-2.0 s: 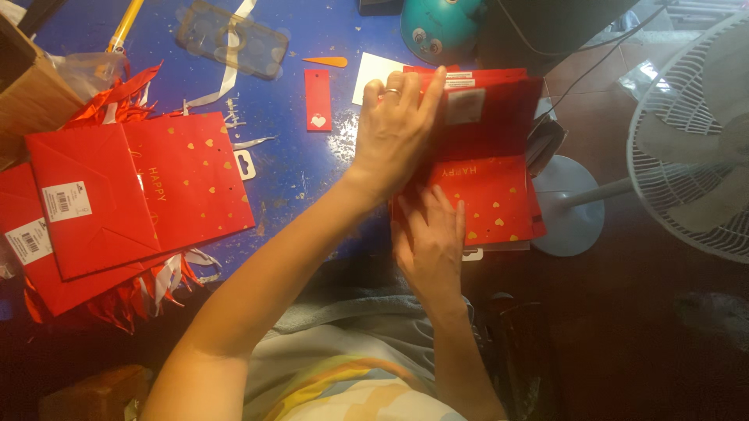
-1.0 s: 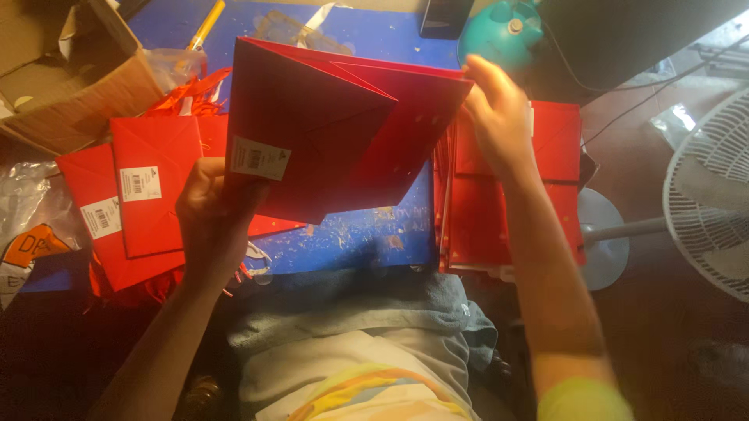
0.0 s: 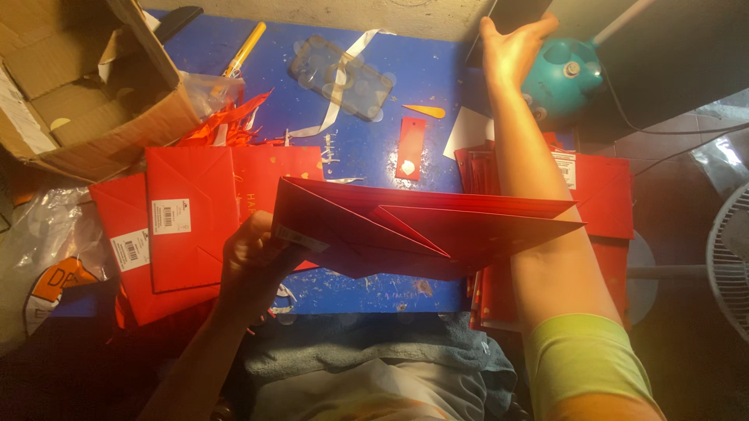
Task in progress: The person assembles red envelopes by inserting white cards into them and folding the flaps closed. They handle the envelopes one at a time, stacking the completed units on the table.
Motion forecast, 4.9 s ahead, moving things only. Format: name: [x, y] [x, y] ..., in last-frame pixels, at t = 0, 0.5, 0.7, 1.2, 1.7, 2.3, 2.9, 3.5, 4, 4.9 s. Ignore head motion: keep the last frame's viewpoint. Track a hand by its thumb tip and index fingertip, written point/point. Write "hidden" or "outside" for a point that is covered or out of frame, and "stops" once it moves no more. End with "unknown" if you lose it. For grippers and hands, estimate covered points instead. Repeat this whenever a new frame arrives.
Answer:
red gift bag with gold hearts: [415, 232] [402, 221] [387, 191] [345, 201] [345, 199] [356, 221] stops
left hand: [305, 247]/[295, 234] [298, 236]/[292, 226] [293, 217]/[295, 213] [298, 252]/[288, 221] [342, 268]/[340, 226] [351, 285]/[354, 257] [354, 289]/[357, 260] [354, 289]/[358, 260] [357, 285]/[362, 261] [369, 299]/[358, 262]
right hand: [482, 5]/outside [489, 20]/outside [489, 81]/[507, 44] [416, 230]/[419, 190] [403, 286]/[401, 265] [421, 328]/[417, 322] [421, 319]/[424, 326] [413, 322]/[408, 320] [385, 231]/[374, 233] [384, 232]/[377, 233]

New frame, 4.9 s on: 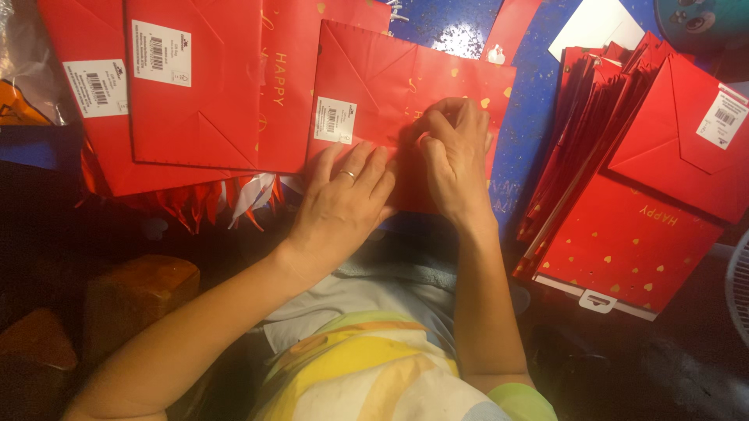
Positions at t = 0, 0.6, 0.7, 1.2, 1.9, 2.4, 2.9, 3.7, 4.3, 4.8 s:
red gift bag with gold hearts: [407, 120] [407, 120] [407, 120] [407, 120] [407, 120] [407, 120] [407, 120] [402, 108] [268, 74] [274, 80]
left hand: [389, 212]/[387, 169] [393, 212]/[387, 170] [393, 213]/[387, 172] [393, 209]/[386, 173] [395, 209]/[394, 159] [396, 213]/[391, 160] [409, 202]/[401, 150] [344, 111]/[351, 51] [260, 94]/[234, 31] [338, 118]/[276, 44]
right hand: [427, 141]/[416, 139] [427, 139]/[419, 132] [427, 139]/[419, 130] [421, 143]/[421, 125] [435, 164]/[422, 137] [408, 169]/[401, 132] [426, 169]/[428, 131] [439, 160]/[469, 116] [411, 178]/[430, 137] [405, 204]/[417, 170]

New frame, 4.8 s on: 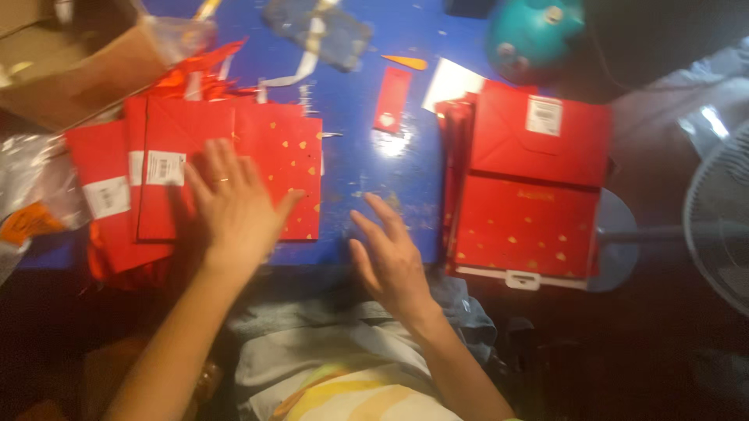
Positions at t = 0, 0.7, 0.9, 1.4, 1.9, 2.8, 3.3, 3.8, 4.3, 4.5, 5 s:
red gift bag with gold hearts and white hang tab: [532, 185] [538, 187] [533, 193] [357, 165] [346, 178] [358, 179] [353, 179] [345, 179] stops
left hand: [298, 193]/[240, 151] [488, 176]/[514, 85] [508, 144]/[513, 111] [288, 162]/[279, 150] [317, 215]/[322, 191] [335, 227]/[334, 201] [334, 228]/[334, 204] [338, 222]/[333, 198] [339, 230]/[346, 188] [345, 230]/[349, 189] [346, 221]/[347, 183]
right hand: [358, 245]/[358, 213] [411, 270]/[413, 248] [398, 279]/[396, 258] [389, 282]/[385, 269] [359, 280]/[354, 275] [372, 274]/[368, 276] [380, 204]/[380, 200] [370, 196]/[367, 199] [369, 194]/[368, 193] [367, 196]/[366, 192] [377, 196]/[372, 197]

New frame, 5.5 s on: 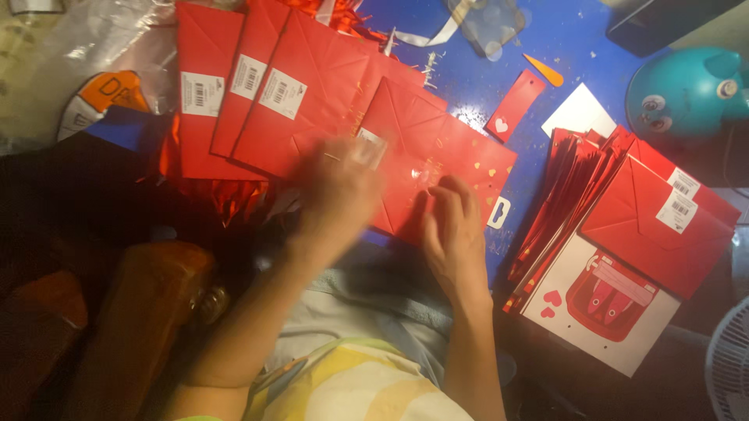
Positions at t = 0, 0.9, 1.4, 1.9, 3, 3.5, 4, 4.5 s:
red gift bag with gold hearts: [325, 103] [307, 85] hidden hidden hidden hidden hidden hidden
red gift bag with gold hearts and white hang tab: [428, 166] [454, 91] [324, 88] [346, 76] [438, 148] [436, 165] [443, 178] [458, 179]
red gift bag with gold hearts and white hang tab: [243, 84] [229, 40] [213, 23] [203, 13] hidden hidden hidden hidden
red gift bag with barcode label: [204, 94] [204, 94] hidden hidden [457, 118] [458, 138] hidden hidden
left hand: [378, 171]/[383, 146] [279, 99]/[239, 83] [246, 88]/[229, 68] [278, 113]/[264, 61] [367, 145]/[360, 102] [363, 144]/[353, 100] [396, 168]/[423, 125] [402, 148]/[462, 112]
right hand: [428, 211]/[432, 190] [467, 192]/[472, 168] [336, 169]/[318, 149] [381, 163]/[386, 127] [491, 197]/[525, 177] [518, 199]/[545, 178] [449, 195]/[505, 151] [525, 188]/[517, 165]

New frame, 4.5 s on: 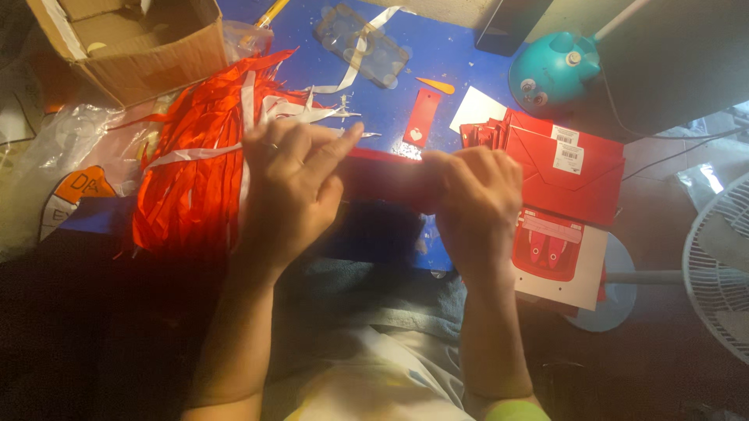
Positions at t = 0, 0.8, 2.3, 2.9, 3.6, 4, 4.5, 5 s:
red gift bag with gold hearts and white hang tab: [380, 179] [364, 183] [300, 151] stops
red and white gift bag with typewriter picture: [559, 218] [559, 218] [389, 178] [381, 175] stops
left hand: [331, 169]/[363, 126] [374, 183]/[381, 161] [329, 189]/[310, 143] [359, 251]/[361, 203] [361, 239]/[364, 207] stops
right hand: [443, 174]/[427, 157] [385, 188]/[384, 168] [375, 240]/[375, 197] [379, 302]/[371, 300] [355, 284]/[357, 285] [351, 285]/[351, 280] stops

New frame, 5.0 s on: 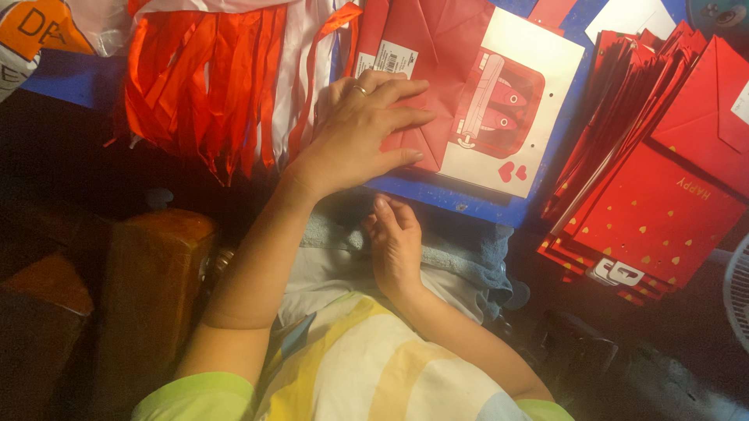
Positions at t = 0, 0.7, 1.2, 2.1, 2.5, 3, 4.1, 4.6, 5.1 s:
red and white gift bag with typewriter picture: [468, 89] [468, 89] [468, 89] [468, 89] [468, 89] [468, 89] [453, 94] [445, 81] [431, 80]
left hand: [414, 163]/[428, 120] [413, 163]/[427, 121] [420, 157]/[423, 127] [425, 165]/[432, 147] [423, 168]/[434, 145] [424, 169]/[431, 142] [415, 140]/[441, 102] [435, 155]/[421, 88] [543, 166]/[567, 122]
right hand: [384, 204]/[382, 198] [384, 212]/[383, 216] [512, 129]/[487, 127] [480, 108]/[466, 113] [480, 106]/[465, 112] [475, 105]/[460, 113] [453, 158]/[462, 122] [409, 222]/[401, 203] [420, 228]/[410, 217]

